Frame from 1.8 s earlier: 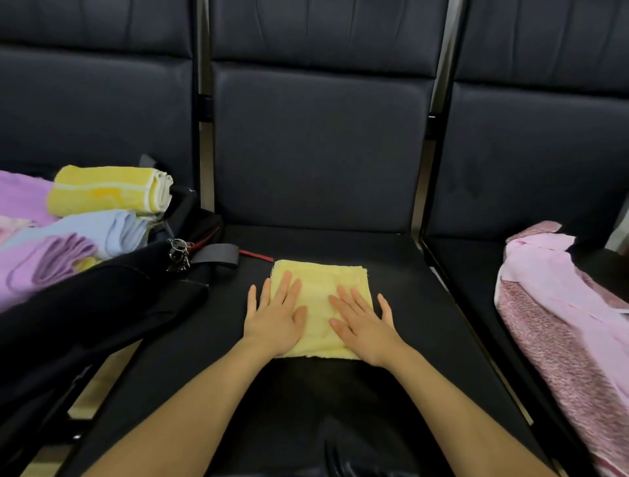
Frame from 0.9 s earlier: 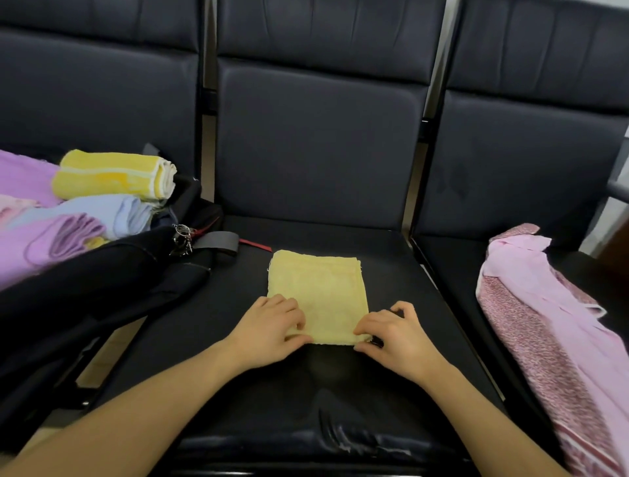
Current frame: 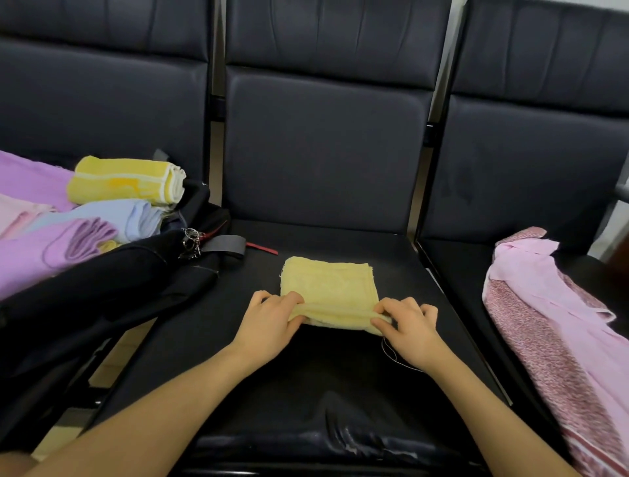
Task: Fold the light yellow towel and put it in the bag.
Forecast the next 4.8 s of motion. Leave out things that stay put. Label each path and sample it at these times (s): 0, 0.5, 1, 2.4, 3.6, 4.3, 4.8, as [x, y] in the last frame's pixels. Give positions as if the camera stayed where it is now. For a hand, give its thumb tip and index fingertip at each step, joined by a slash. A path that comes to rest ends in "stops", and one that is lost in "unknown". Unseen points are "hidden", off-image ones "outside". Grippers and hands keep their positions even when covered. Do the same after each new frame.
light yellow towel: [331, 296] [340, 300] [331, 311] [252, 234] [151, 225] [162, 222] [119, 210]
left hand: [307, 307]/[304, 295] [303, 285]/[298, 266] [296, 278]/[289, 272] [184, 193]/[186, 181] [61, 196]/[82, 200] [64, 191]/[73, 183] [223, 210]/[231, 189]
right hand: [372, 314]/[373, 318] [375, 305]/[377, 300] [365, 295]/[377, 280] [270, 208]/[268, 205] [96, 190]/[89, 172] [116, 198]/[126, 181] [271, 227]/[281, 195]

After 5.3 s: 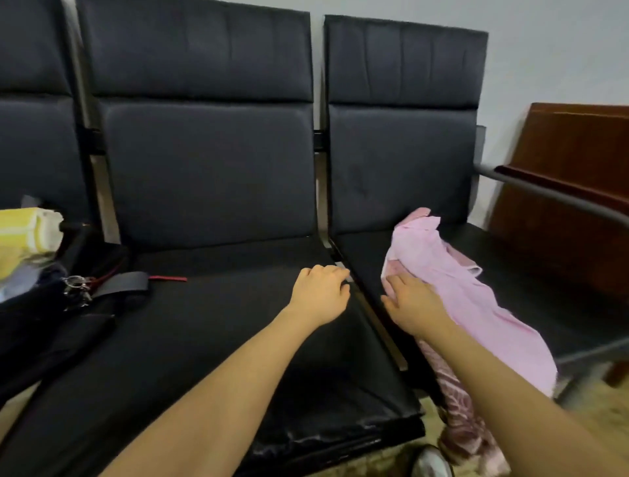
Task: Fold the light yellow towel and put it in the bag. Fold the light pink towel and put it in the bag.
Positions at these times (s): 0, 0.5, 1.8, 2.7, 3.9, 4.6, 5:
light pink towel: [467, 300] [466, 308] [473, 288] [382, 224] [293, 315] [298, 313] [286, 310]
left hand: [347, 281]/[348, 266] [418, 284]/[413, 287] [430, 255]/[427, 265] [336, 142]/[336, 153] [227, 274]/[237, 272] [238, 283]/[244, 277] [234, 267]/[247, 262]
right hand: [382, 293]/[387, 280] [460, 290]/[468, 282] [493, 251]/[485, 245] [404, 162]/[402, 170] [296, 273]/[295, 275] [306, 296]/[321, 283] [306, 257]/[304, 259]

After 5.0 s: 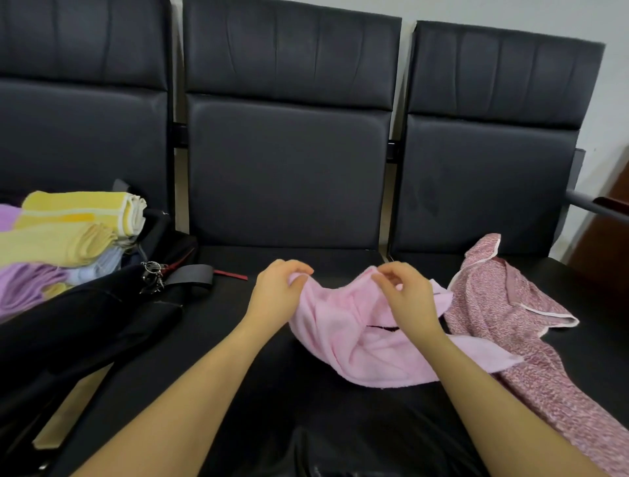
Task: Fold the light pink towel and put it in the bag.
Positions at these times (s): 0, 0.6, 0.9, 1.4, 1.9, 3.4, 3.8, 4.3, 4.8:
light pink towel: [359, 332] [377, 333] [372, 334] [341, 326] [336, 330] [331, 297] [310, 249] [308, 242] [333, 263]
left hand: [301, 275]/[314, 271] [362, 253]/[369, 243] [352, 250]/[359, 256] [298, 256]/[300, 233] [278, 248]/[283, 243] [227, 197]/[235, 163] [175, 91]/[178, 63] [156, 117]/[166, 67] [183, 104]/[174, 79]
right hand: [376, 275]/[373, 276] [375, 249]/[369, 244] [370, 261]/[364, 247] [374, 259]/[374, 254] [384, 266]/[380, 251] [433, 212]/[436, 175] [469, 120]/[461, 97] [479, 128]/[486, 96] [497, 135]/[505, 97]

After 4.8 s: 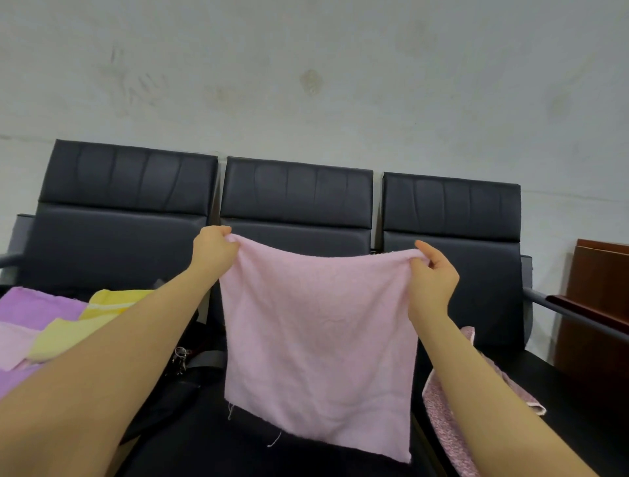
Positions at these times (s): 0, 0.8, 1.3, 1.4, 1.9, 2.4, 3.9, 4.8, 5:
light pink towel: [320, 346] [310, 338] [314, 349] [313, 349] [313, 287] [308, 394] [307, 408] [321, 418] [317, 418]
left hand: [230, 242]/[225, 227] [222, 233]/[218, 240] [225, 244]/[226, 249] [228, 253]/[229, 258] [231, 262]/[231, 262] [222, 346]/[222, 352] [276, 406]/[270, 376] [253, 405]/[254, 380] [251, 402]/[256, 379]
right hand: [417, 263]/[420, 242] [419, 263]/[414, 258] [418, 259]/[414, 259] [411, 262]/[408, 262] [399, 270]/[396, 269] [392, 354]/[388, 354] [370, 379]/[369, 355] [334, 412]/[332, 395] [324, 423]/[319, 399]

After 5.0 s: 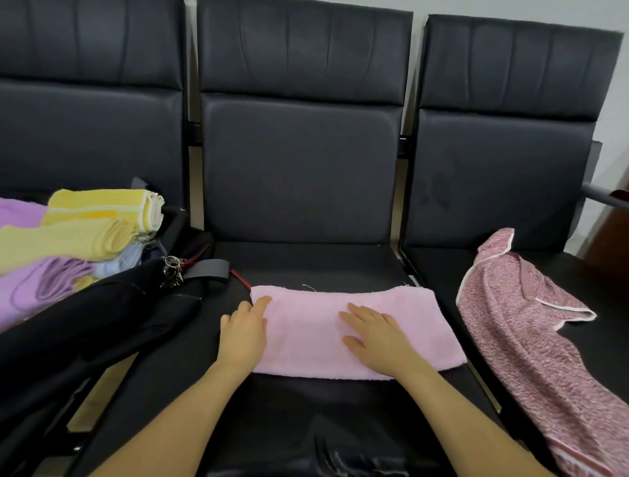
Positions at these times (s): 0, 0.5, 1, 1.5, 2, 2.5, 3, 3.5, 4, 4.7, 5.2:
light pink towel: [342, 332] [301, 340] [335, 346] [344, 341] [317, 338] [317, 338] [317, 338] [319, 333] stops
left hand: [262, 313]/[266, 289] [256, 279]/[256, 256] [328, 293]/[337, 287] [319, 327]/[316, 309] [300, 344]/[296, 314] [303, 343]/[296, 314] [308, 348]/[308, 334] [303, 365]/[303, 356] [299, 346]/[301, 326] [289, 319]/[277, 290] [287, 306]/[271, 295]
right hand: [346, 333]/[340, 308] [281, 342]/[281, 316] [373, 317]/[365, 310] [369, 313]/[367, 296] [335, 316]/[339, 293] [340, 330]/[353, 299] [335, 341]/[330, 332] [332, 359]/[330, 359] [346, 349]/[347, 350] [361, 326]/[367, 324] [355, 319]/[369, 311]

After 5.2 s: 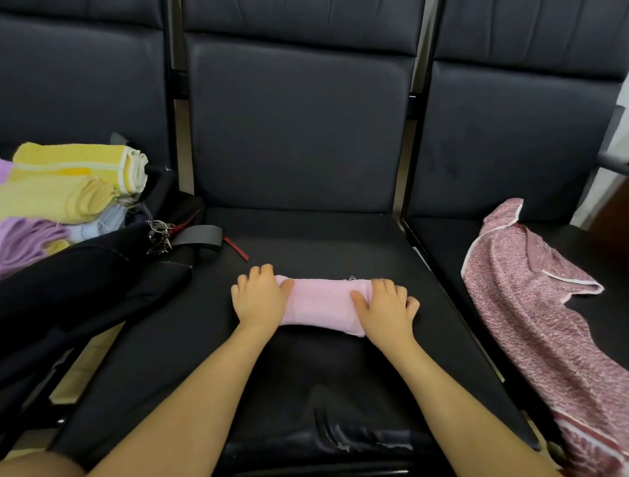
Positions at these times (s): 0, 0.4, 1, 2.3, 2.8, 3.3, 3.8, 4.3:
light pink towel: [322, 305] [321, 312] [277, 262] outside outside outside outside outside
left hand: [284, 275]/[268, 264] [280, 285]/[283, 269] [216, 237]/[222, 208] outside outside outside outside outside
right hand: [356, 289]/[371, 281] [344, 298]/[363, 289] [311, 237]/[323, 230] outside outside outside outside outside/[7, 182]

